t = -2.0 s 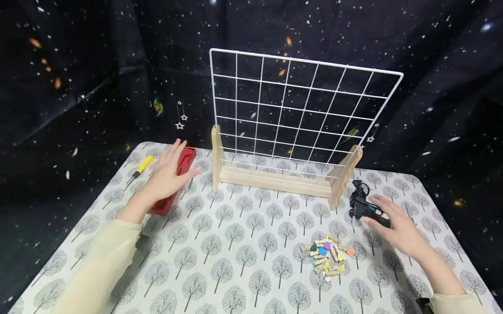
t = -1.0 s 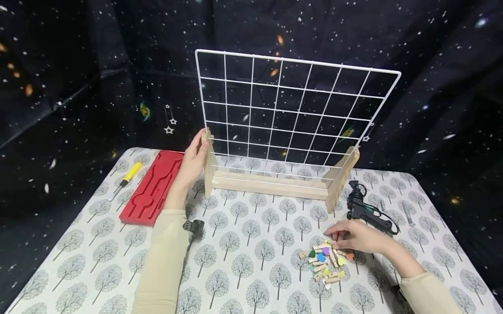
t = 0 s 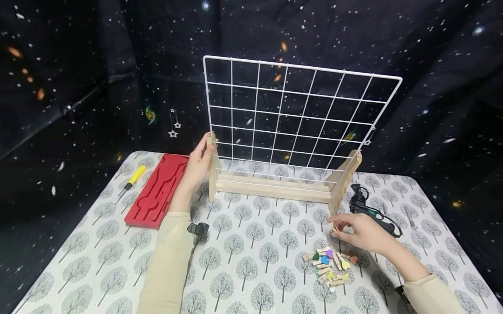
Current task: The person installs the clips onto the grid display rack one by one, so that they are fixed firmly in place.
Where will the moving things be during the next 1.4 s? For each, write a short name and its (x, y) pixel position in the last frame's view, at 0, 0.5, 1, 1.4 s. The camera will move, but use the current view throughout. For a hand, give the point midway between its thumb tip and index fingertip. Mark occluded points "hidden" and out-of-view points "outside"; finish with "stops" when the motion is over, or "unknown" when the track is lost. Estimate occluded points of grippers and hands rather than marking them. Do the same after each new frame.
bright yellow heart clip: (336, 231) (299, 199) (239, 114) (211, 53)
right hand: (325, 226) (290, 195) (233, 116) (206, 55)

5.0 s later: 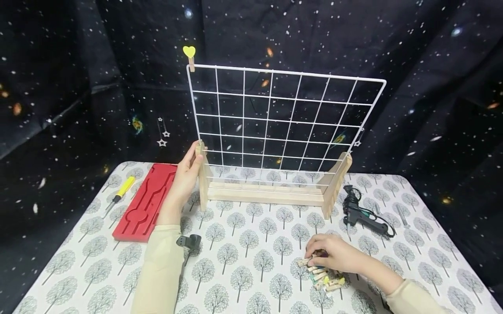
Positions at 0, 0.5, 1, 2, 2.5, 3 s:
green heart clip: (307, 261) (301, 238) (266, 181) (216, 52) (214, 62) (212, 61)
right hand: (302, 258) (298, 237) (264, 183) (211, 44) (208, 54) (206, 54)

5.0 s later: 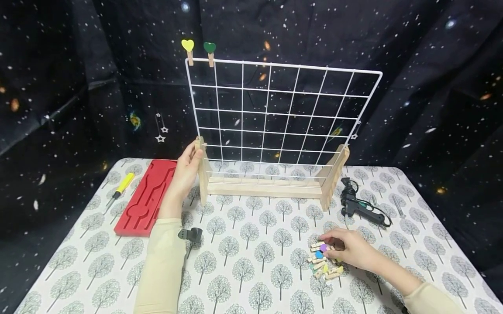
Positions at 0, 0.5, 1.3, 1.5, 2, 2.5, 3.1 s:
purple heart clip: (322, 248) (320, 247) (325, 246) (326, 245) (311, 224) (273, 142) (244, 42)
right hand: (317, 243) (316, 247) (323, 246) (323, 243) (305, 222) (271, 140) (244, 45)

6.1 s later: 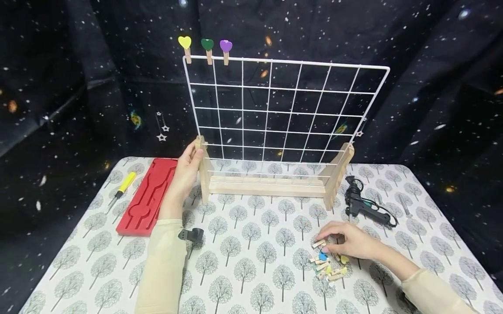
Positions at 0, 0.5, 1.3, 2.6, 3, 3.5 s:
pale yellow heart clip: (320, 243) (319, 243) (322, 232) (275, 97) (256, 46) (253, 46)
right hand: (315, 243) (315, 243) (317, 233) (271, 95) (253, 47) (247, 48)

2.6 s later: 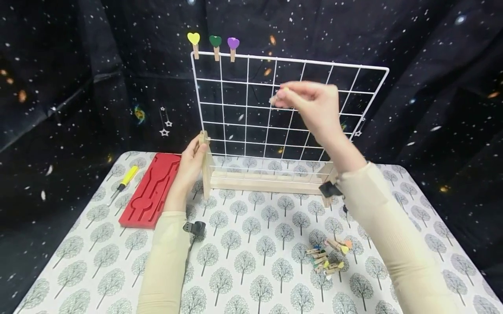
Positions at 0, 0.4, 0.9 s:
pale yellow heart clip: (279, 95) (262, 45) (259, 45)
right hand: (276, 92) (260, 45) (254, 47)

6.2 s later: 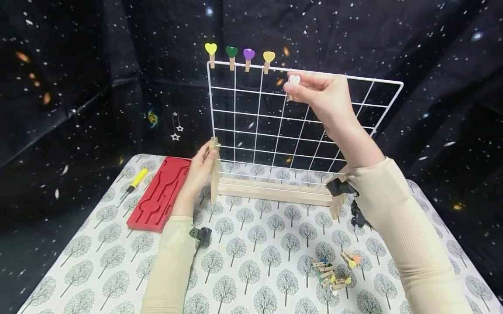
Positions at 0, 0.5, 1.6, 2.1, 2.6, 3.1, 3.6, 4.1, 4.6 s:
pink heart clip: (293, 85) (287, 58) (280, 61) stops
orange heart clip: (355, 259) (355, 259) (355, 259) (355, 259) (355, 259) (355, 259) (355, 254) (346, 224) (320, 152)
right hand: (284, 82) (283, 53) (289, 71) (308, 149) (322, 231) (345, 248) (348, 250) (340, 222) (318, 150)

